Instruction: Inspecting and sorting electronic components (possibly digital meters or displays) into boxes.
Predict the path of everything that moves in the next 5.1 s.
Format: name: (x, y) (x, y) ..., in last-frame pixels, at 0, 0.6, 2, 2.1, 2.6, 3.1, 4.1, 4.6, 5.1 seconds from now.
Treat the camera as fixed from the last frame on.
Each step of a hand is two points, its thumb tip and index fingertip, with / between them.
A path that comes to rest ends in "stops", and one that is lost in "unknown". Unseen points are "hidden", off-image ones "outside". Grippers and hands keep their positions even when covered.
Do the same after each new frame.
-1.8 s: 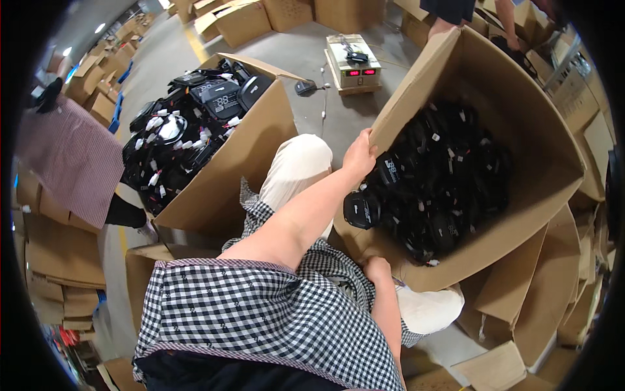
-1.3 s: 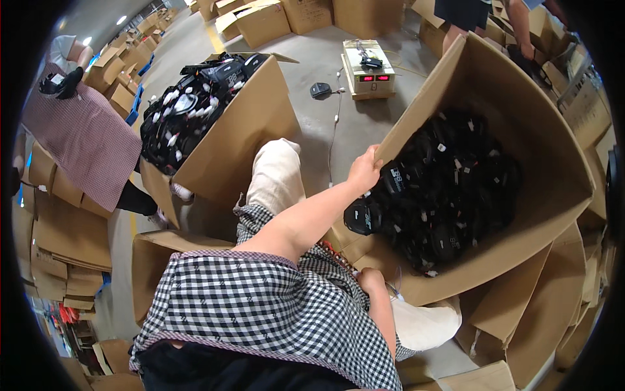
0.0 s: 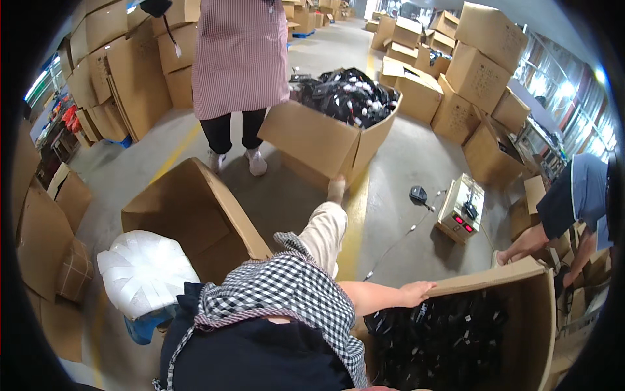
empty open cardboard box: (195, 220) (212, 227) (338, 206) (337, 207) (364, 212) stops
blue stool with white foam padding: (146, 276) (132, 249) (301, 171) (303, 171) (340, 180) stops
large cardboard box of black displays: (464, 327) (461, 329) (455, 334) (454, 328) (461, 332) (465, 345) (470, 329) (476, 350) (465, 359)
white test plug with colored wires: hidden hidden hidden hidden hidden (345, 357) (345, 353) (380, 369) (411, 368)
left hand: (429, 297)/(436, 285) (220, 210)/(202, 207) (361, 269)/(363, 263) (344, 272)/(350, 266) (293, 228)/(290, 231) (310, 213)/(312, 215) (418, 233)/(423, 210) (456, 272)/(468, 265) (471, 318)/(478, 325)
right hand: (365, 319)/(366, 321) (349, 352)/(349, 355) (352, 359)/(350, 362) (352, 358)/(351, 361) (351, 359)/(348, 362) (345, 358)/(341, 361) (346, 354)/(344, 357) (379, 375)/(378, 377) (409, 374)/(407, 377)

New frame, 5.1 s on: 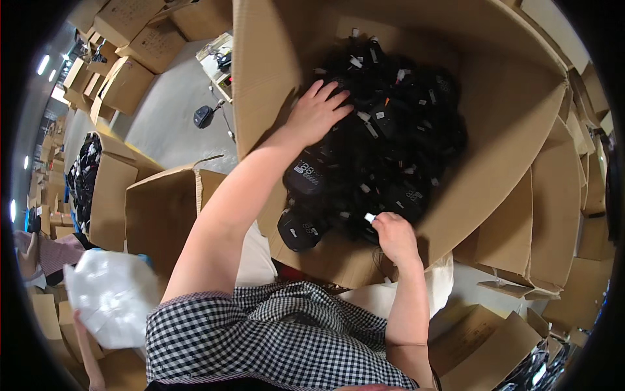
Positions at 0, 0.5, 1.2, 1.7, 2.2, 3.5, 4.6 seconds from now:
white test plug with colored wires: (370, 217) (367, 220) (355, 272) (350, 279) (336, 294) (337, 275) (322, 301)
black digital display with cable: (327, 95) (323, 119) (305, 233) (300, 232) (301, 223) (297, 216) (317, 219)
black digital display with cable: (300, 229) (300, 229) (352, 245) (350, 256) (347, 262) (335, 240) (338, 251)
left hand: (332, 116)/(349, 106) (338, 168)/(336, 161) (332, 283)/(337, 272) (336, 280)/(347, 273) (330, 287)/(331, 286) (281, 224)/(291, 228) (327, 241)/(325, 232)
right hand: (378, 222)/(381, 224) (374, 225)/(378, 226) (355, 278)/(350, 285) (356, 287)/(358, 288) (344, 297)/(346, 299) (342, 281)/(346, 280) (327, 302)/(325, 303)

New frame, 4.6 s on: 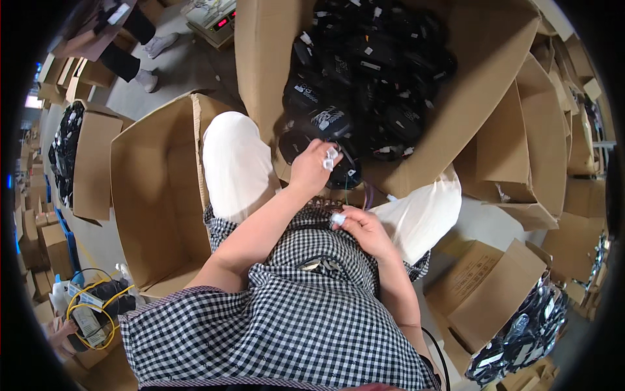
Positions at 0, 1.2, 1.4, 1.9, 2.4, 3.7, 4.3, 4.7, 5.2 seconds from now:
white test plug with colored wires: (338, 219) (334, 217) (347, 204) (351, 183) (354, 163) (315, 220) (378, 189) (340, 161) (362, 155)
black digital display with cable: (329, 124) (321, 169) (324, 165) (303, 151) hidden (298, 165) (308, 109) (162, 152) hidden
black digital display with cable: (344, 172) (349, 189) (352, 185) (331, 182) hidden (331, 190) (311, 146) (145, 169) hidden
left hand: (336, 154)/(333, 146) (325, 215)/(321, 213) (322, 214)/(325, 209) (312, 202)/(315, 196) (336, 182)/(339, 169) (301, 216)/(309, 215) (232, 104)/(242, 97) (133, 173)/(130, 168) (213, 213)/(216, 210)
right hand: (344, 219)/(341, 222) (336, 223)/(341, 225) (355, 200)/(356, 205) (359, 156)/(357, 157) (347, 173)/(346, 164) (321, 223)/(321, 226) (378, 199)/(374, 206) (346, 163)/(348, 164) (363, 155)/(364, 155)

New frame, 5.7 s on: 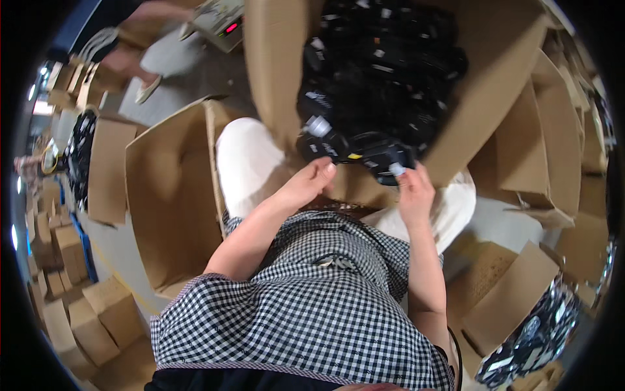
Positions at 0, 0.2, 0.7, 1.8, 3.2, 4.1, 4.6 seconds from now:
white test plug with colored wires: (396, 170) (362, 172) (374, 187) (401, 162) (360, 159) (352, 154) (401, 118)
black digital display with cable: (383, 156) (343, 160) (340, 177) (331, 184) (326, 197) hidden hidden
left hand: (328, 168)/(331, 166) (314, 143)/(319, 138) (338, 212)/(337, 207) (333, 216)/(330, 212) (339, 160)/(340, 151) (332, 163)/(327, 158) (342, 167)/(340, 169)
right hand: (401, 175)/(402, 171) (375, 178)/(376, 172) (378, 192)/(378, 195) (399, 164)/(400, 171) (365, 164)/(364, 174) (360, 152)/(359, 159) (400, 115)/(395, 112)

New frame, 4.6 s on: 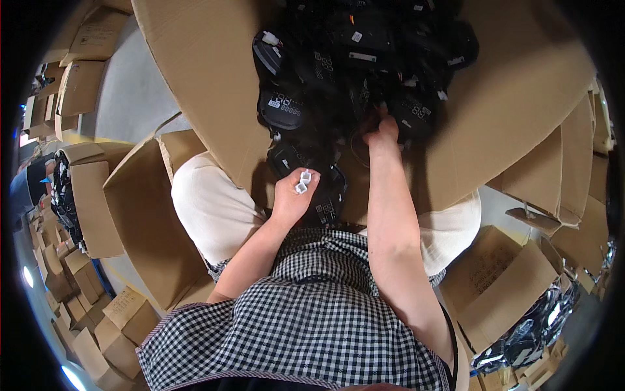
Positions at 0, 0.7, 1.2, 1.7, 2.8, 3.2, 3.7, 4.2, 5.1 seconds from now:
white test plug with colored wires: (382, 109) (390, 141) (353, 207) (348, 185) (403, 142) (373, 138) (343, 146) (356, 191) (350, 194)
black digital display with cable: hidden hidden hidden hidden (242, 162) (177, 216) hidden hidden hidden
black digital display with cable: (325, 200) (319, 196) (310, 168) (319, 175) (238, 185) (180, 220) hidden hidden hidden
black digital display with cable: hidden (373, 135) (325, 215) (314, 205) (239, 220) (183, 225) hidden hidden hidden
black digital display with cable: hidden hidden hidden hidden hidden hidden (361, 125) (363, 156) (317, 202)
left hand: (316, 176)/(314, 177) (314, 170)/(314, 171) (307, 151)/(317, 158) (314, 155)/(322, 150) (175, 173)/(186, 162) (170, 207)/(166, 202) (172, 204)/(168, 197) (300, 164)/(316, 178) (318, 226)/(317, 220)
right hand: (380, 106)/(375, 104) (389, 145)/(388, 147) (356, 208)/(352, 212) (354, 186)/(353, 193) (401, 148)/(398, 152) (372, 141)/(371, 143) (349, 147)/(349, 143) (364, 195)/(362, 192) (355, 198)/(353, 199)

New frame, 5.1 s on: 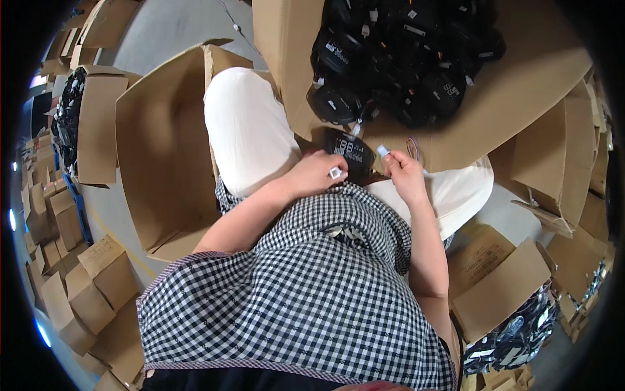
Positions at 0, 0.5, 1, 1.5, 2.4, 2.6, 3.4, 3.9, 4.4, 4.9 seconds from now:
white test plug with colored wires: (383, 152) (354, 166) (355, 173) (356, 177) (364, 183) (388, 169) (400, 135) (386, 113) (367, 167) (361, 177)
black digital display with cable: (348, 152) (345, 147) (347, 149) (349, 152) (351, 144) (346, 140) (344, 140) (346, 138) (348, 134) (340, 136)
black digital display with cable: hidden hidden hidden hidden (385, 137) (377, 142) (380, 146) (382, 149) (388, 140) hidden
black digital display with cable: hidden hidden hidden hidden hidden hidden hidden (406, 95) (376, 145) (379, 147)
left hand: (345, 178)/(343, 172) (347, 174)/(345, 164) (346, 173)/(344, 166) (346, 179)/(342, 173) (353, 180)/(380, 166) (358, 177)/(369, 164) (359, 182)/(356, 170) (358, 159)/(358, 157) (362, 154)/(370, 144) (355, 185)/(361, 174)
right hand: (388, 156)/(385, 158) (358, 171)/(359, 179) (363, 172)/(361, 185) (360, 176)/(360, 188) (369, 186)/(372, 188) (387, 178)/(380, 184) (402, 140)/(403, 148) (397, 121)/(398, 122) (377, 173)/(376, 171) (364, 180)/(365, 190)

